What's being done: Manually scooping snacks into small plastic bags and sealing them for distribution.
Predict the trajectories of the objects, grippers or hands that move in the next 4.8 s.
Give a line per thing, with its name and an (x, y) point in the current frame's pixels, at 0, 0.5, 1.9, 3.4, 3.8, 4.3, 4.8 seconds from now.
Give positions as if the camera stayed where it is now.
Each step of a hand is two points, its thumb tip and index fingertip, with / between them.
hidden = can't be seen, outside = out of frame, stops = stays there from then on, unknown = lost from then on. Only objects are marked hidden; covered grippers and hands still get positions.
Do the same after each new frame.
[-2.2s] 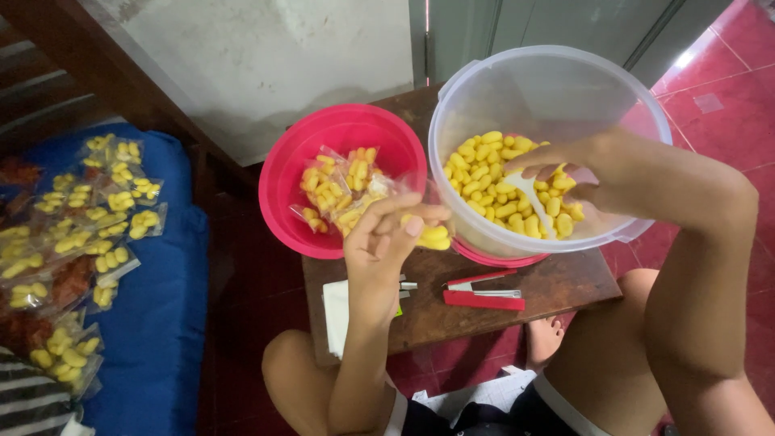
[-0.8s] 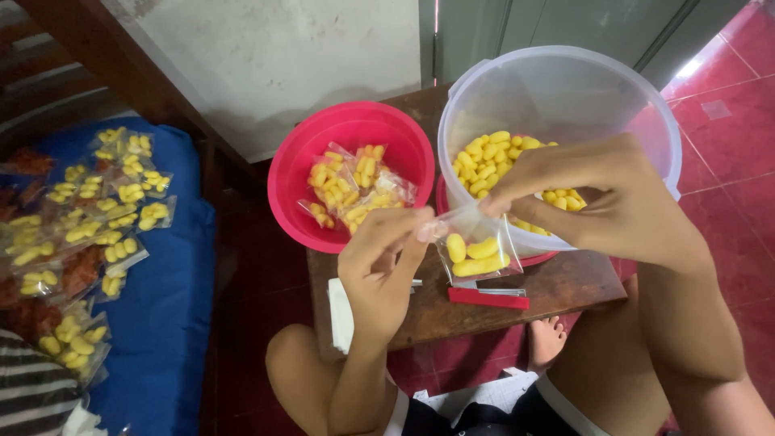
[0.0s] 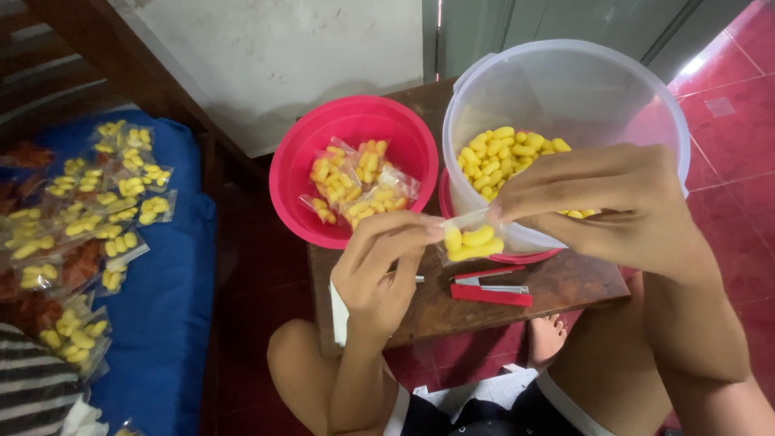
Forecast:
small clear bag filled with yellow snacks: (471, 237) (472, 232) (468, 242) (463, 269) (464, 248) (457, 247) (464, 253)
left hand: (432, 235)/(436, 229) (452, 246)/(440, 233) (445, 257)/(445, 238) (432, 254)/(430, 237) (443, 246)/(445, 233) (441, 249)/(444, 236) (442, 260)/(430, 230)
right hand: (525, 219)/(506, 215) (516, 233)/(507, 218) (499, 241)/(492, 231) (516, 236)/(495, 234) (508, 233)/(488, 232) (489, 248)/(494, 234) (494, 239)/(492, 220)

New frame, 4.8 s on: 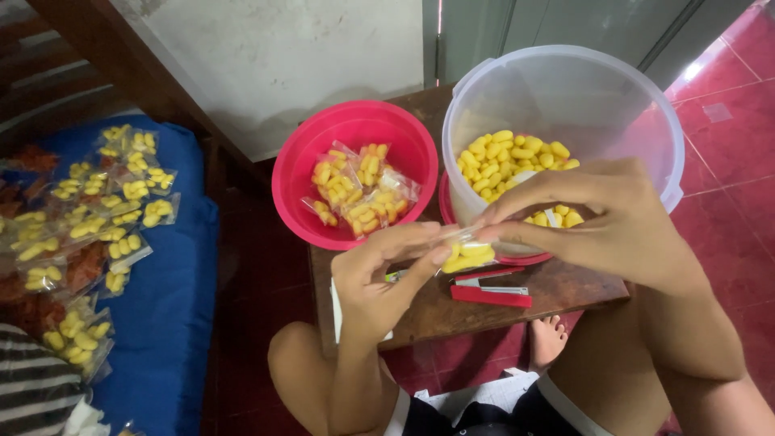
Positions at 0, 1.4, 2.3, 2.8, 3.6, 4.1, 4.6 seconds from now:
small clear bag filled with yellow snacks: (466, 252) (416, 248) (425, 233) (483, 264) (493, 271) (502, 273) (543, 285)
red stapler: (490, 291) (460, 295) (565, 204) (635, 244) (641, 285) (648, 280) (691, 226)
left hand: (444, 259)/(432, 230) (404, 268)/(406, 247) (430, 245)/(416, 229) (498, 280)/(493, 276) (520, 289)/(520, 285) (506, 287)/(531, 284) (557, 305)/(562, 292)
right hand: (495, 238)/(494, 220) (481, 281)/(475, 275) (591, 228)/(537, 112) (770, 256)/(617, 250) (641, 291)/(614, 290) (600, 276)/(611, 286) (650, 237)/(664, 253)

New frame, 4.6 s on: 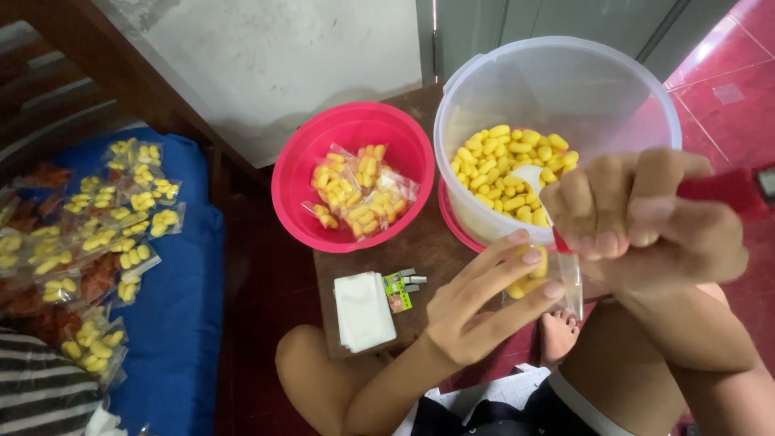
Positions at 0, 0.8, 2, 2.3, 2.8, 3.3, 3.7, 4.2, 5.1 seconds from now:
small clear bag filled with yellow snacks: (538, 274) (497, 259) (505, 263) (498, 246) (443, 210) (409, 200) (399, 212) (397, 251) (330, 194)
red stapler: (678, 206) (651, 244) (652, 227) (644, 230) (599, 327) (477, 305) (456, 301) (432, 312) (432, 312)
left hand: (553, 294)/(556, 279) (506, 276)/(516, 271) (550, 286)/(550, 286) (534, 280)/(533, 271) (426, 227)/(408, 198) (418, 213)/(380, 177) (399, 216)/(392, 190) (398, 269)/(398, 241) (333, 202)/(306, 174)
right hand: (639, 220)/(652, 234) (652, 249)/(643, 271) (623, 254)/(639, 267) (608, 245)/(610, 266) (612, 339)/(572, 296) (462, 324)/(466, 279) (443, 321)/(452, 276) (430, 303)/(419, 258) (470, 306)/(440, 293)

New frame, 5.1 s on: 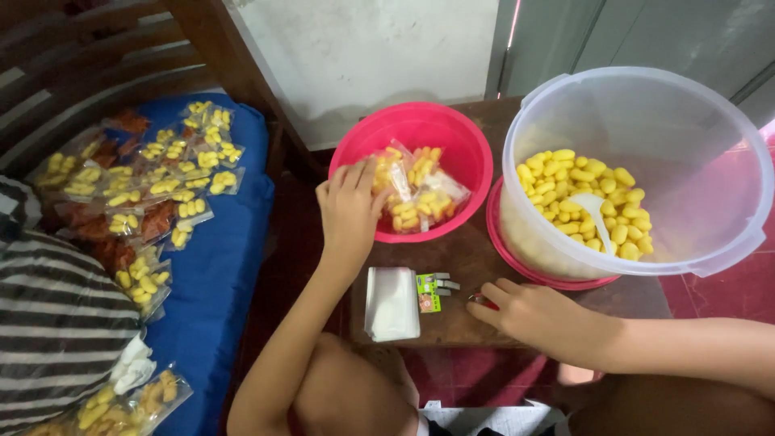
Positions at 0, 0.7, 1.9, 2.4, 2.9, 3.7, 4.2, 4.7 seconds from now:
small clear plastic bag: hidden (395, 306) (451, 300) (489, 318) (524, 300) (512, 285) (514, 275) (547, 235)
left hand: (390, 191)/(371, 160) (401, 331)/(381, 301) (447, 300)/(430, 298) (481, 311)/(471, 304) (498, 305)/(505, 261) (491, 273)/(499, 255) (491, 293)/(497, 271) (501, 233)/(535, 243)
right hand: (504, 318)/(476, 300) (508, 321)/(474, 302) (532, 321)/(530, 296) (548, 320)/(531, 304) (548, 313)/(546, 299) (538, 318)/(545, 290) (560, 284)/(547, 267) (574, 256)/(546, 243)

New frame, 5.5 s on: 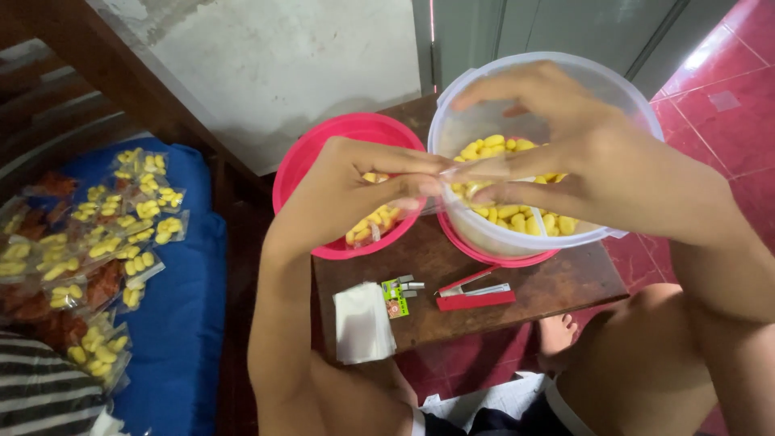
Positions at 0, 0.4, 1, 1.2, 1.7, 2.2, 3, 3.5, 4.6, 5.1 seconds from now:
white plastic spoon: (536, 213) (536, 213) (524, 182) (495, 139) (511, 158) (508, 161) (496, 193) (489, 193) (501, 207) (497, 212)
small clear plastic bag: (458, 185) (447, 169) (462, 163) (462, 156) (460, 157) (459, 159) (459, 166) stops
left hand: (430, 190)/(449, 166) (406, 167)/(415, 145) (421, 165)/(435, 143) (418, 162)/(433, 142) (423, 168)/(437, 150) stops
right hand: (485, 207)/(462, 184) (590, 157)/(551, 154) (541, 187)/(524, 193) (558, 141)/(534, 137) (553, 156)/(532, 164) (553, 146)/(531, 155) (555, 176)/(525, 187) (549, 167)/(525, 172) (577, 191)/(528, 192) (533, 198)/(523, 200)

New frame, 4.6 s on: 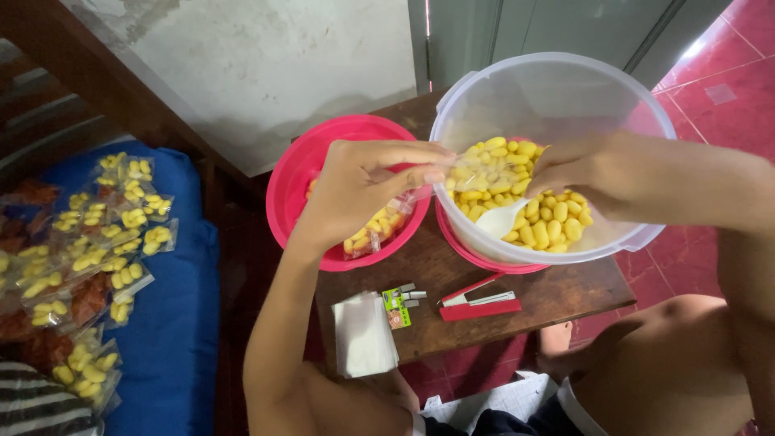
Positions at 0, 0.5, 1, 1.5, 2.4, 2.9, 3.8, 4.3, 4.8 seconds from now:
white plastic spoon: (512, 212) (509, 217) (528, 207) (541, 188) (532, 153) (483, 190) (478, 185) (468, 210) (462, 221)
small clear plastic bag: (467, 172) (471, 173) (466, 172) (454, 208) (431, 208) (415, 204) (419, 207) (421, 217) (417, 224)
left hand: (432, 175)/(443, 153) (434, 176)/(446, 156) (430, 195)/(437, 166) (402, 223)/(423, 198) (421, 228)/(420, 204) (426, 239)/(397, 172) (417, 229)/(419, 193) (419, 232)/(426, 198) (430, 251)/(418, 205)
right hand: (592, 195)/(541, 195) (547, 202)/(536, 204) (589, 187)/(563, 181) (608, 169)/(581, 157) (611, 133)/(588, 118) (560, 182)/(540, 168) (564, 183)/(541, 166) (563, 228)/(531, 203) (554, 238)/(528, 221)

